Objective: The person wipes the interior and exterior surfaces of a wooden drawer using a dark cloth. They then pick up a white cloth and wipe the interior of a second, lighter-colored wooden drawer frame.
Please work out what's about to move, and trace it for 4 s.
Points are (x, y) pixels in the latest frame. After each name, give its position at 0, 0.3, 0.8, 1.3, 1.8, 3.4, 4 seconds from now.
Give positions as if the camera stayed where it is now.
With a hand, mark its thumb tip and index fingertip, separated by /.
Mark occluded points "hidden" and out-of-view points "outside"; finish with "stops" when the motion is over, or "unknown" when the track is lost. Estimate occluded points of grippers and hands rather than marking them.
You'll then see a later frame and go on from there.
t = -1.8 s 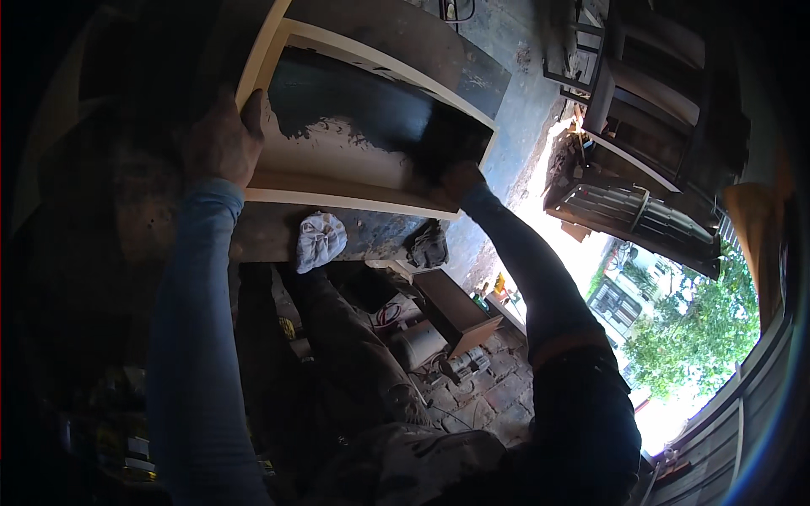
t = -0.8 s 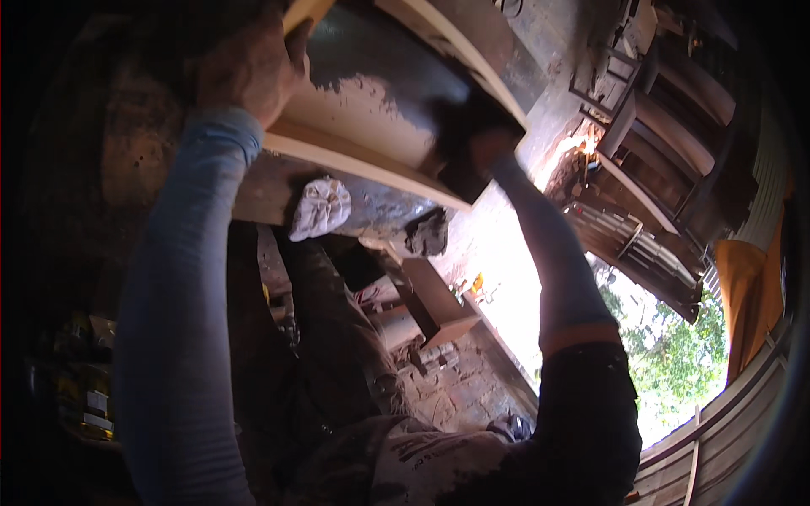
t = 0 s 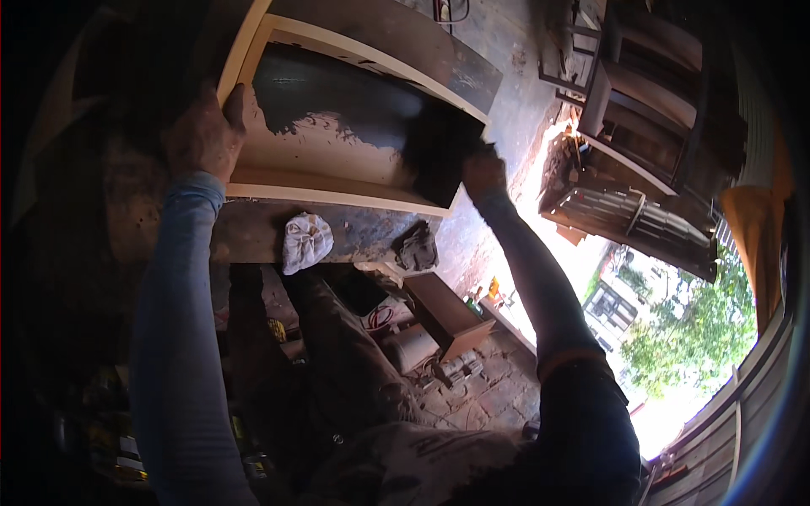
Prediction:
dark stained cloth: (473, 154) (460, 209) (455, 218) (264, 39) (402, 83) (275, 90) (223, 131)
left hand: (238, 87)/(215, 94) (237, 95)/(212, 103) (220, 101)/(193, 100) (226, 91)/(208, 87) (222, 92)/(208, 106) (215, 80)/(211, 99) (195, 89)/(207, 89)
right hand: (473, 165)/(474, 164) (463, 206)/(465, 187) (444, 212)/(456, 193) (265, 51)/(271, 36) (388, 92)/(388, 79) (277, 90)/(277, 70) (209, 132)/(225, 113)

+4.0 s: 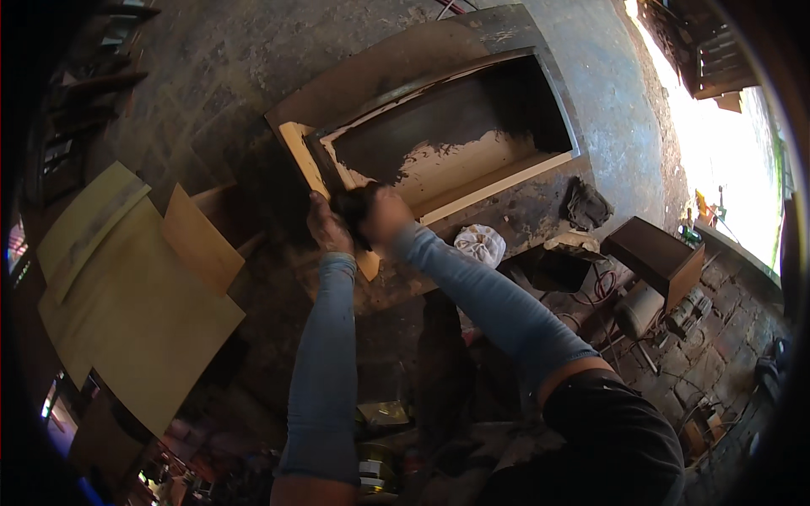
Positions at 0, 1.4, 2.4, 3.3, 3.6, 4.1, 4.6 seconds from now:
dark stained cloth: (356, 209) (393, 235) (575, 154) (400, 99) (425, 107) (411, 121) (341, 152)
left hand: (315, 198)/(327, 190) (309, 183)/(326, 176) (314, 183)/(320, 182) (315, 198)/(318, 204) (323, 190)/(328, 196) (326, 191)/(334, 193) (327, 194)/(334, 194)
right hand: (346, 215)/(349, 197) (398, 260)/(392, 234) (569, 171)/(557, 152) (422, 104)/(427, 103) (429, 110)/(435, 117) (402, 124)/(416, 122) (348, 152)/(355, 144)

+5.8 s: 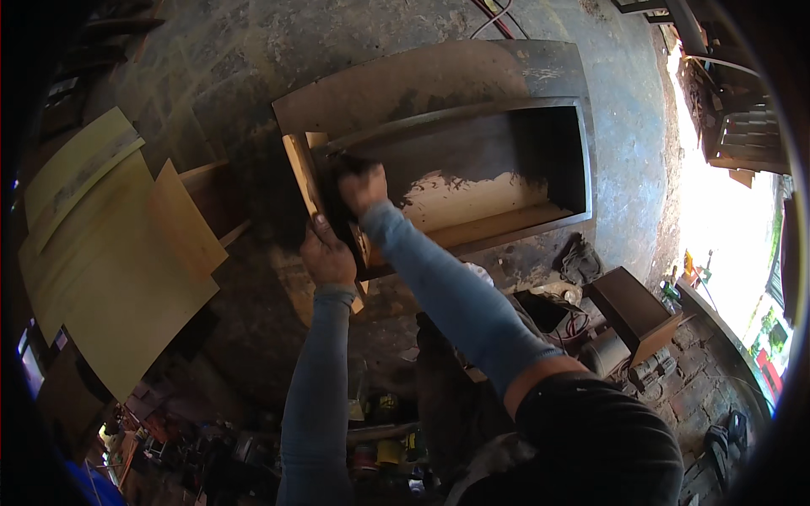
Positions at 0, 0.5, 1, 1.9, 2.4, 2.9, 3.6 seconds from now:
dark stained cloth: (346, 173) (334, 193) (358, 200) (375, 239) (382, 241) (378, 243) (384, 238)
right hand: (342, 173)/(352, 168) (337, 175)/(345, 168) (370, 221)/(380, 199) (373, 260)/(370, 247) (396, 243)/(402, 230) (391, 246)/(392, 233) (403, 248)/(399, 239)

